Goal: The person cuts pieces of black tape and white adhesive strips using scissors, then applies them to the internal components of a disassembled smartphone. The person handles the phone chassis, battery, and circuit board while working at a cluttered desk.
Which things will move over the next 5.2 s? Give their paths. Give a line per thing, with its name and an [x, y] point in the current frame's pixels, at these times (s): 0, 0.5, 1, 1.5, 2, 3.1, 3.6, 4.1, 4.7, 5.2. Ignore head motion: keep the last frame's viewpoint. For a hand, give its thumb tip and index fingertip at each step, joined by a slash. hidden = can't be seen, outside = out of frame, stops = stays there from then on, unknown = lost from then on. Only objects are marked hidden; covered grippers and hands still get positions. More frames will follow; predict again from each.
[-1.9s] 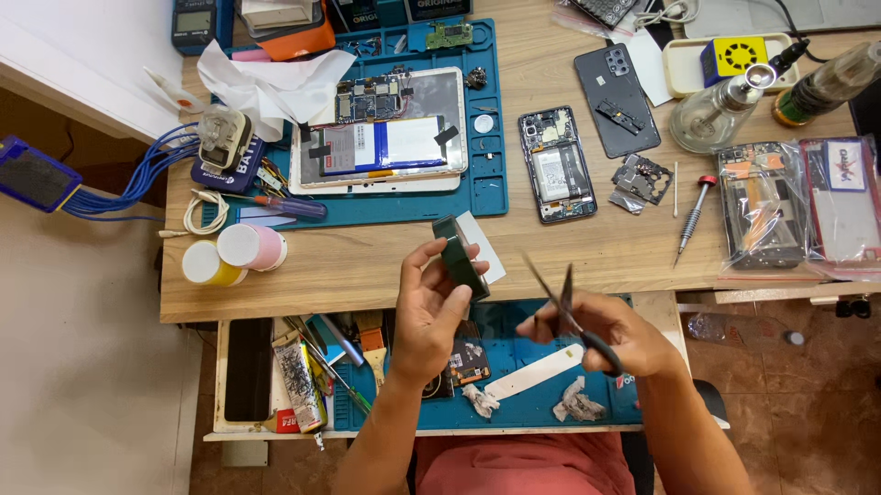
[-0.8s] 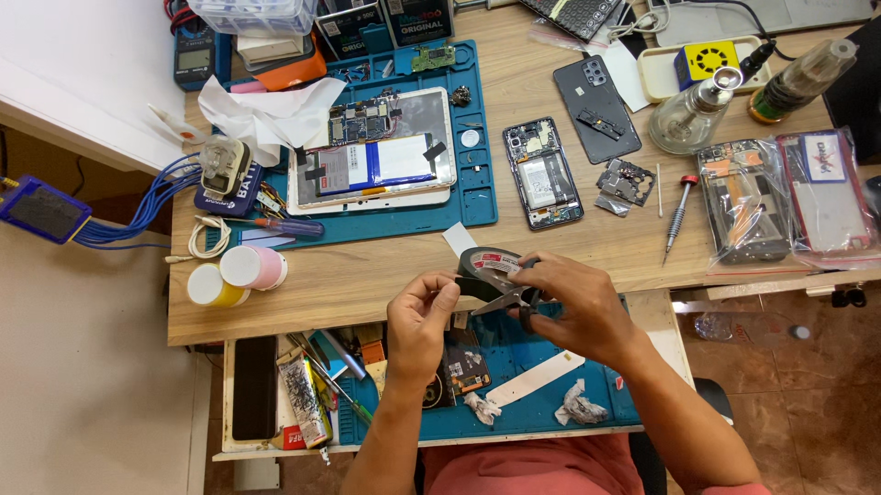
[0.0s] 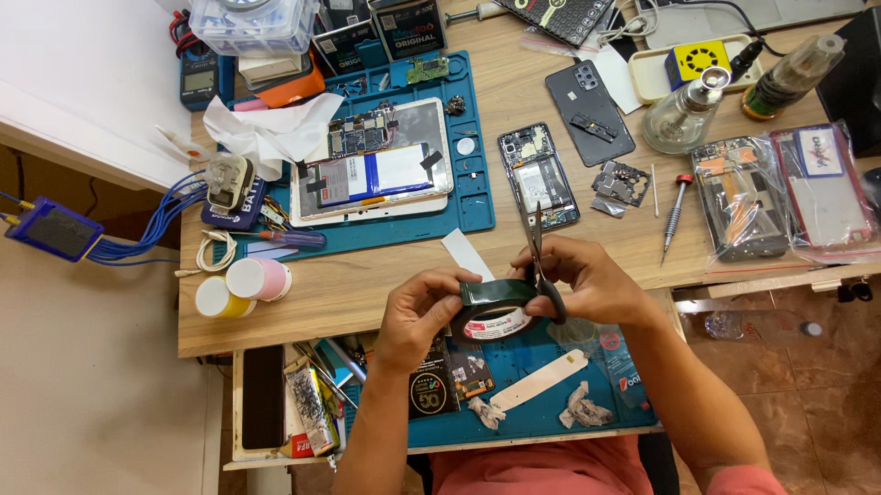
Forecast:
roll of black tape: [496, 308] [496, 311] [476, 279] [500, 316] [488, 291] [498, 309] stops
black-handled scissors: [540, 269] [535, 250] [528, 280] [540, 273] [549, 293] [536, 303] [529, 297] stops
left hand: [461, 299]/[459, 292] [486, 339]/[492, 249] [482, 312]/[444, 252] [487, 322]/[513, 286] [477, 300]/[486, 266] [497, 328]/[505, 282] [491, 327]/[498, 284] [491, 330]/[498, 287] [490, 331]/[497, 288] [490, 331]/[445, 228]
right hand: [523, 307]/[515, 260] [512, 274]/[506, 218] [496, 307]/[508, 265] [523, 318]/[513, 274] [549, 344]/[548, 289] [544, 353]/[538, 310] [538, 346]/[528, 307] [539, 343]/[534, 308] [546, 342]/[533, 302] [547, 335]/[534, 297]

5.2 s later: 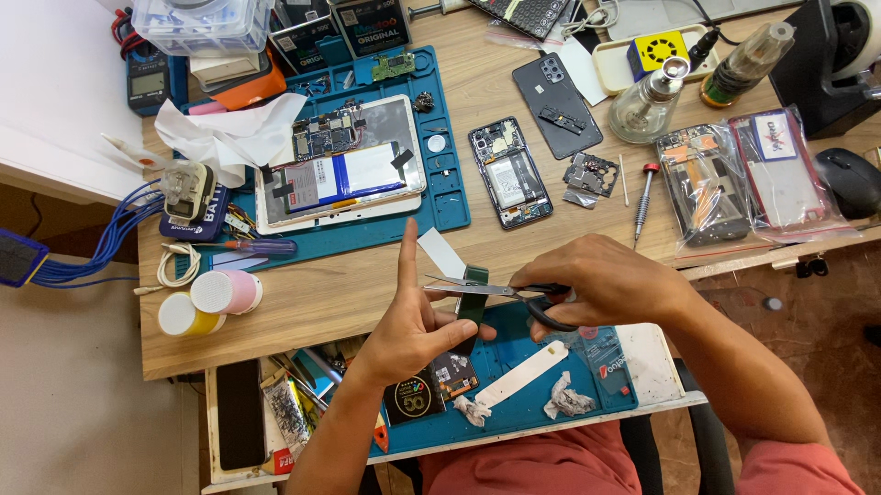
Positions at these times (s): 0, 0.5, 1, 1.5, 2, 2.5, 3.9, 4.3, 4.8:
roll of black tape: [471, 309] [468, 308] [358, 275] stops
black-handled scissors: [512, 293] [501, 284] [490, 270] [482, 289] [491, 282] [514, 275] [500, 310] stops
small piece of black tape: hidden [475, 270] [465, 256] [455, 282] [453, 283] [442, 275] [479, 291] stops
left hand: [471, 333]/[419, 230] [458, 332]/[406, 235] [394, 297]/[369, 248] [446, 279]/[445, 280] [444, 287]/[443, 291] [428, 282]/[438, 278] [462, 286]/[479, 292] [469, 287]/[482, 292] [472, 290]/[485, 292]
right hand: [527, 333]/[513, 295] [508, 333]/[509, 280] [512, 299]/[503, 257] [499, 320]/[488, 274] [502, 314]/[501, 273] [510, 314]/[506, 279] [504, 353]/[493, 323] stops

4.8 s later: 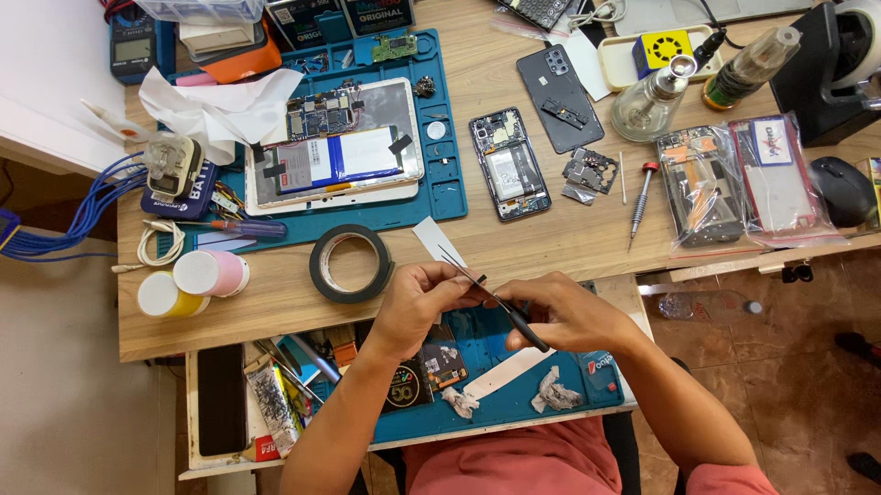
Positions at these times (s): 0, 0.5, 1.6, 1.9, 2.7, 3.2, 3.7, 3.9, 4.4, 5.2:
black-handled scissors: [498, 301] [499, 300] [494, 304] [494, 310] [495, 327] [495, 302] [466, 261] stops
small piece of black tape: [479, 281] [477, 280] [474, 285] [464, 289] [454, 259] [419, 265] [414, 251] [426, 234] [483, 216] [546, 186]
left hand: [470, 280]/[482, 283] [460, 277]/[476, 283] [449, 286]/[452, 288] [453, 296]/[444, 275] [466, 311]/[457, 258] [413, 264]/[393, 222] [340, 259]/[373, 238] [339, 246]/[406, 237] [422, 222]/[486, 228] [515, 167]/[521, 147]
right hand: [500, 342]/[487, 311] [501, 341]/[488, 311] [500, 359]/[502, 318] [499, 366]/[507, 326] [502, 382]/[501, 339] [518, 334]/[510, 291] [488, 280]/[481, 268] [480, 258]/[472, 257] [495, 227]/[493, 226] [553, 184]/[548, 187]

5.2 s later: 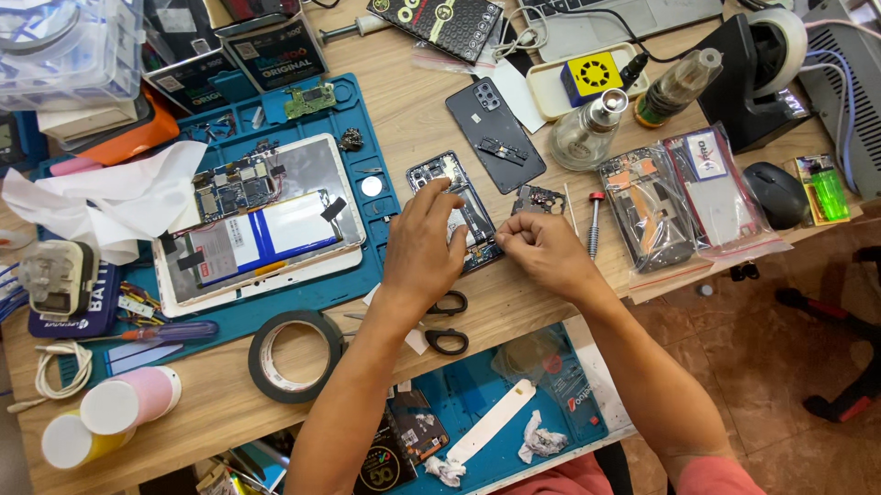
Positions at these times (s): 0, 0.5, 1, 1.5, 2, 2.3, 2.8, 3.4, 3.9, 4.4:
left hand: [459, 227]/[462, 205] [461, 230]/[454, 193] [464, 235]/[453, 188] [467, 237]/[455, 188] [476, 242]/[458, 190] [477, 242]/[455, 183] [480, 244]/[454, 176] [474, 241]/[454, 177] stops

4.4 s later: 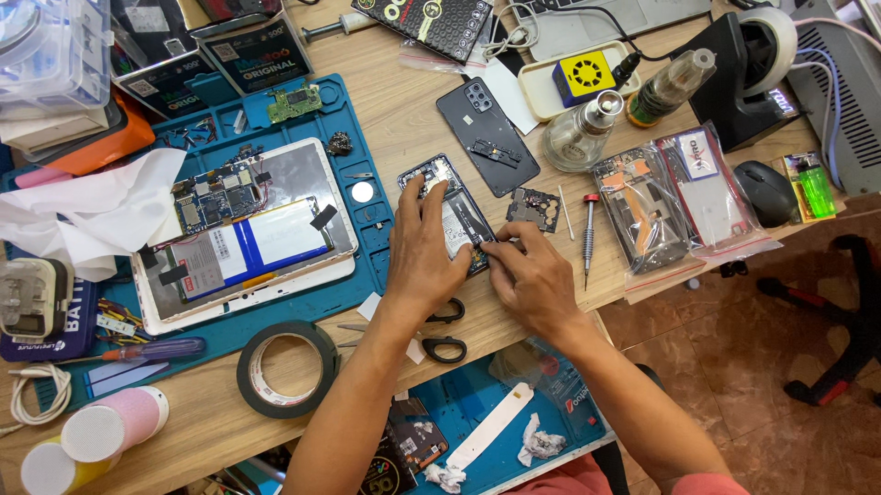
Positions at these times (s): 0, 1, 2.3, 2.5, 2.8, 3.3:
left hand: [467, 247]/[446, 181] [466, 248]/[443, 182] [466, 251]/[443, 185] [465, 250]/[444, 185] [456, 237]/[442, 188] [440, 227]/[444, 187]
right hand: [493, 256]/[486, 248] [504, 253]/[482, 254] [501, 260]/[482, 258] [508, 258]/[497, 242] [468, 285]/[500, 227] [462, 286]/[507, 207]

